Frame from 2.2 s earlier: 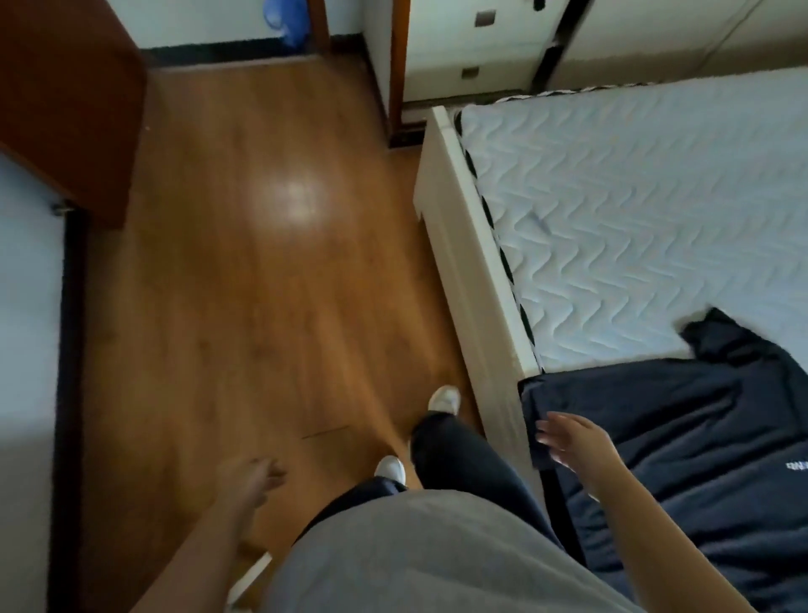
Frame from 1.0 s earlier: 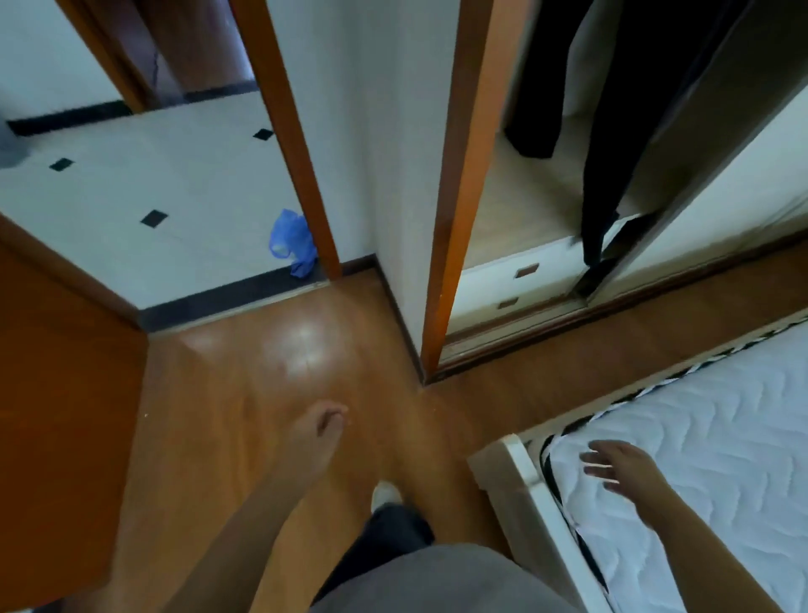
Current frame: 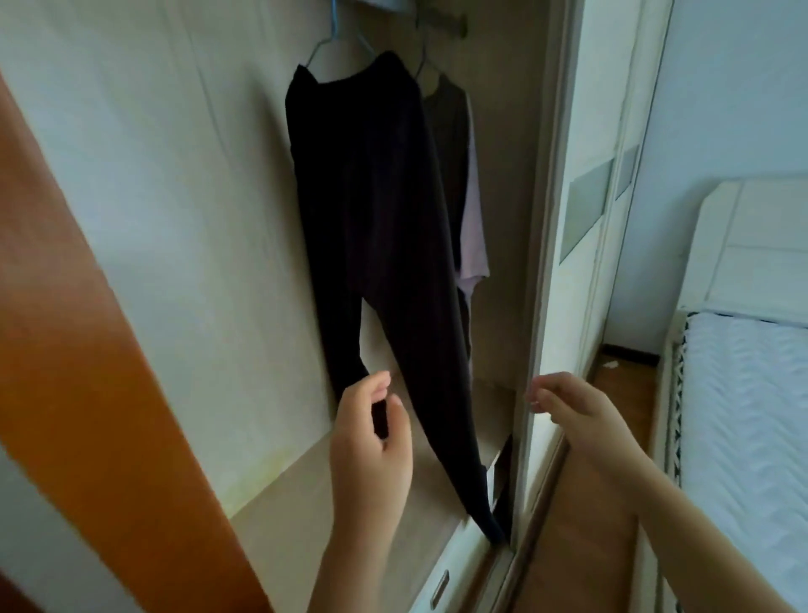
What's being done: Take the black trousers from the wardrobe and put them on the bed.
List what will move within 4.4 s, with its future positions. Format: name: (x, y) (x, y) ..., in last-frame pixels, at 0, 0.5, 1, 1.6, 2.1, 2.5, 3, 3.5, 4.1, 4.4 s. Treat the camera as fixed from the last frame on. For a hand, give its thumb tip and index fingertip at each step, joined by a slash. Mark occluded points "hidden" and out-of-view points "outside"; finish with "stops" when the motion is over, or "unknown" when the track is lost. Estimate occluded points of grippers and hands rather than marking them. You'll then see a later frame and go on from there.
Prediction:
black trousers on a blue hanger: (379, 240) (379, 240) (384, 225) (390, 201) (446, 282) (495, 384) (523, 492) (573, 602) outside outside
left hand: (398, 396)/(395, 368) (348, 255)/(340, 242) (284, 192)/(283, 178) (302, 170)/(308, 158) (359, 189)/(334, 165) (420, 297)/(421, 297) (496, 403)/(496, 398) (537, 468)/(534, 473) (595, 573)/(579, 572) outside
right hand: (533, 389)/(522, 384) (448, 158)/(443, 145) (379, 70)/(392, 73) (413, 40)/(424, 46) (500, 157)/(508, 161) (568, 269)/(572, 267) (672, 461)/(683, 473) (763, 592)/(774, 599) outside unknown

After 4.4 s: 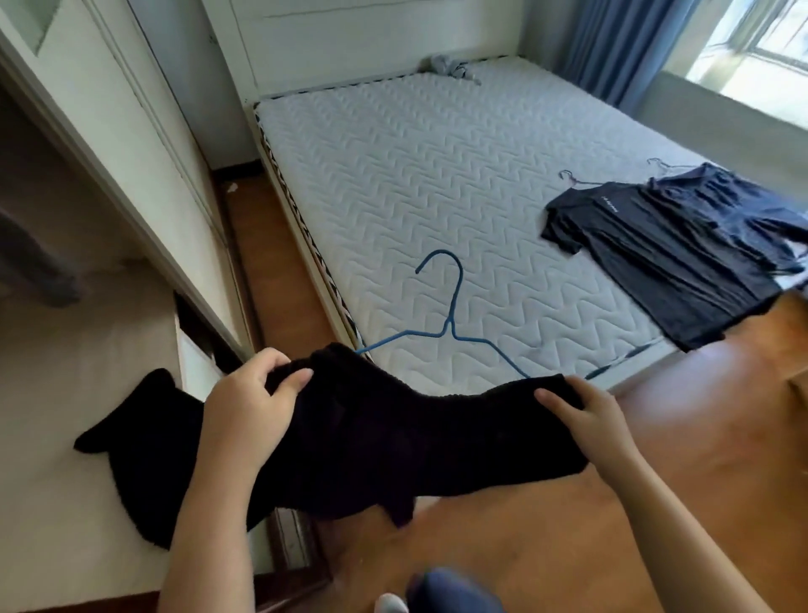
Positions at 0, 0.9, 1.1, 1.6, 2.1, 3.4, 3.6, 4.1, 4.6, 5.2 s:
black trousers on a blue hanger: (372, 442) outside outside (804, 377) (720, 296) (535, 281) (523, 291) (521, 303) (531, 295) (531, 295)
left hand: (307, 363)/(296, 376) outside outside (777, 294)/(797, 294) (751, 231)/(763, 234) (475, 209)/(472, 217) (466, 228)/(462, 235) (463, 238)/(456, 245) (510, 244)/(506, 244) (595, 297)/(585, 300)
right hand: (527, 384)/(538, 397) outside outside outside outside (556, 187)/(553, 188) (541, 203)/(539, 204) (535, 218)/(536, 219) (596, 241)/(589, 237) (687, 282)/(681, 285)

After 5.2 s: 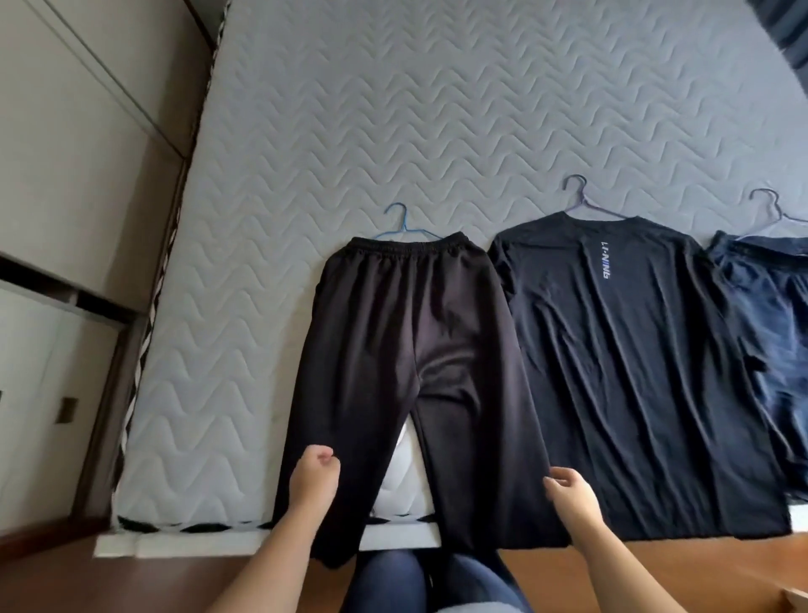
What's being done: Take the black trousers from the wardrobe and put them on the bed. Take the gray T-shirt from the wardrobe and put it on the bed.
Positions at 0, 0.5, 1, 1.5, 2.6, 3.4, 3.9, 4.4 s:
left hand: (330, 462)/(331, 453) outside unknown
right hand: (545, 482)/(547, 475) (556, 574)/(556, 579) outside outside outside outside unknown

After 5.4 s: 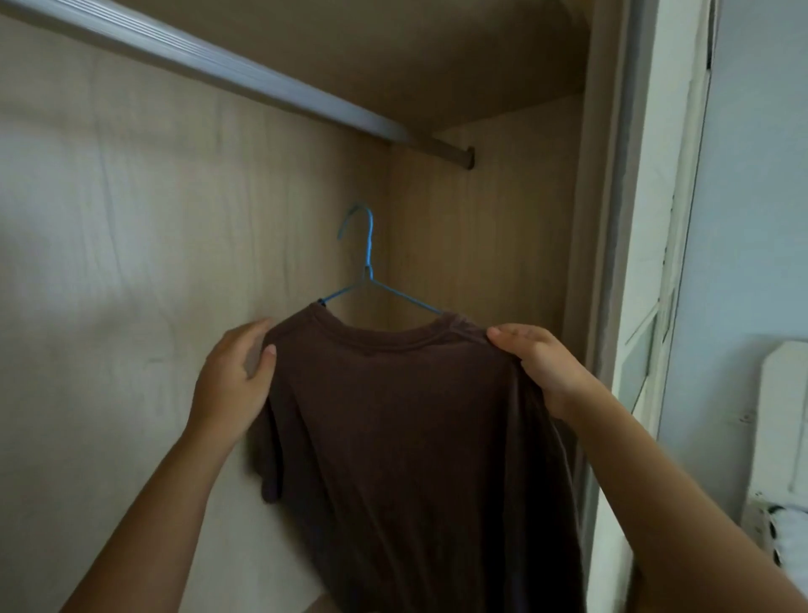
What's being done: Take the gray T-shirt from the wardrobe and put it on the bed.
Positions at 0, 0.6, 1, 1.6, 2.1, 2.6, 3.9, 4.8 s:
gray T-shirt on a blue hanger: (417, 474) (405, 556) outside outside hidden hidden hidden hidden
left hand: (269, 346)/(269, 317) (254, 393)/(258, 394) (328, 477)/(322, 475) outside unknown
right hand: (482, 331)/(470, 348) (542, 404)/(545, 435) (638, 563)/(637, 588) unknown

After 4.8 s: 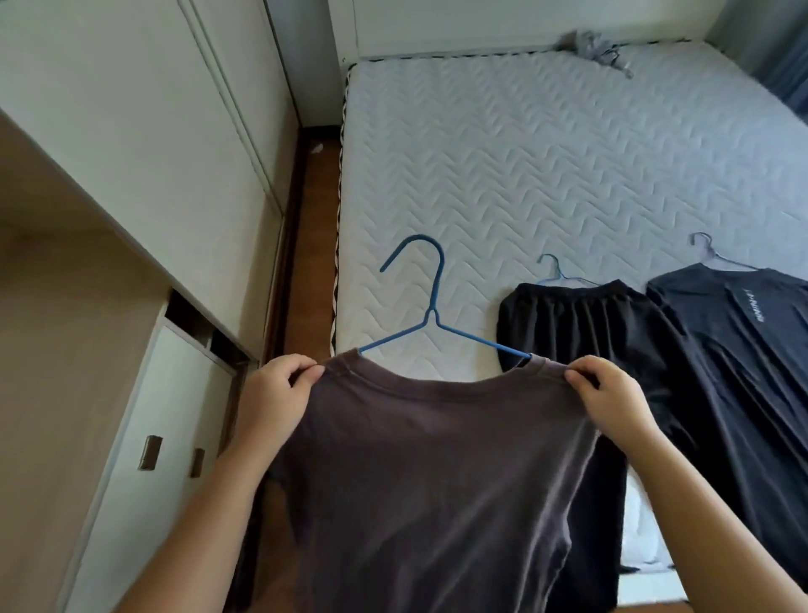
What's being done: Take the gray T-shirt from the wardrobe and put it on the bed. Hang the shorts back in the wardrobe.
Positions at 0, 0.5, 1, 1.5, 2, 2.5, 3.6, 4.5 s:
gray T-shirt on a blue hanger: (429, 493) (433, 396) (423, 400) (424, 397) (436, 428) stops
left hand: (317, 364)/(316, 362) (370, 274)/(366, 279) (369, 304)/(366, 307) (384, 323)/(371, 319) (405, 393)/(409, 392) (378, 516)/(391, 516) outside outside
right hand: (568, 373)/(562, 373) (511, 286)/(510, 290) (488, 307)/(490, 311) (485, 316)/(491, 316) (524, 436)/(524, 424) outside outside outside

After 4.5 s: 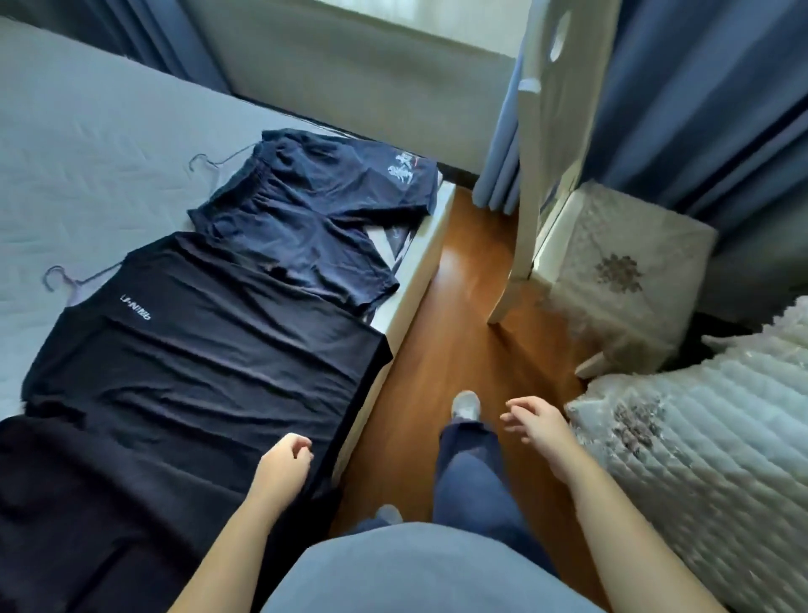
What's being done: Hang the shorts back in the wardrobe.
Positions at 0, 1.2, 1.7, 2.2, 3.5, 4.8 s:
navy shorts on a purple hanger: (316, 209) (316, 209) (309, 224) (311, 223) (348, 136) outside
left hand: (301, 453)/(313, 449) (217, 216)/(213, 220) (204, 214)/(193, 223) (197, 210)/(193, 222) (234, 113)/(211, 133) outside
right hand: (515, 410)/(506, 408) (338, 147)/(332, 150) (273, 132)/(271, 129) (283, 136)/(288, 136) outside outside

